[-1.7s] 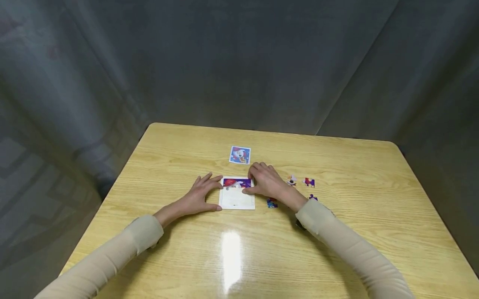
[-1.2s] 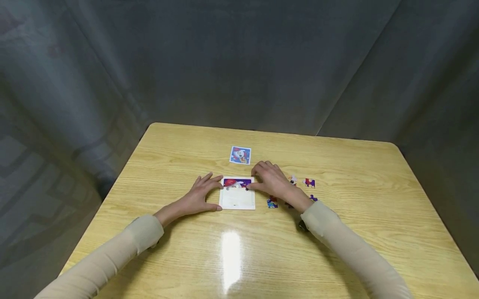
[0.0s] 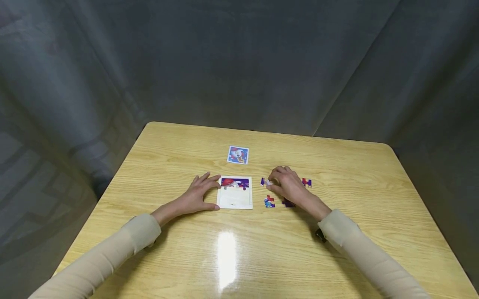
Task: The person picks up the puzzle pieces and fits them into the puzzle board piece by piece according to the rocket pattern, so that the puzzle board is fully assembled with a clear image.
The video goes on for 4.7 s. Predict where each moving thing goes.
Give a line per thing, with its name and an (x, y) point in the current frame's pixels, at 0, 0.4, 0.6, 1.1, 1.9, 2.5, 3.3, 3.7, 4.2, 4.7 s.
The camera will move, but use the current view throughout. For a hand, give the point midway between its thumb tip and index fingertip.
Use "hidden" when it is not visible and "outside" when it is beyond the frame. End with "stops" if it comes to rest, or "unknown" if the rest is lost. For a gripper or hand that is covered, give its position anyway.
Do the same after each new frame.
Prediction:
white and purple edge puzzle piece: (266, 182) (267, 181) (267, 182) (267, 179) (267, 179) (267, 178) (264, 181) (260, 182) (254, 183) (243, 184)
right hand: (271, 185) (271, 185) (271, 185) (271, 184) (271, 182) (271, 181) (268, 184) (265, 185) (257, 185) (247, 186)

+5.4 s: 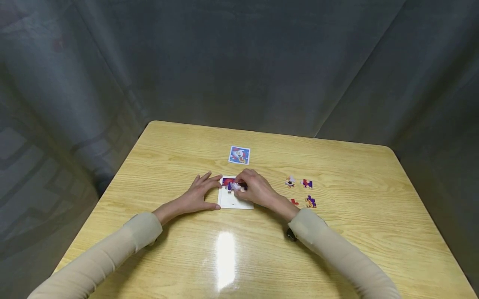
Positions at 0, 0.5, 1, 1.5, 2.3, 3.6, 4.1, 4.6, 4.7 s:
right hand: (237, 189) (232, 191) (230, 193) (230, 193) (228, 194) (229, 193) (230, 195) (230, 192) (237, 188)

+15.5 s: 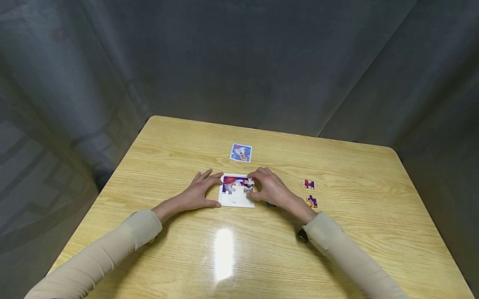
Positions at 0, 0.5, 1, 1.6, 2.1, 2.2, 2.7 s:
white center puzzle piece with dark spot: (249, 185) (239, 186) stops
right hand: (250, 187) (238, 189) stops

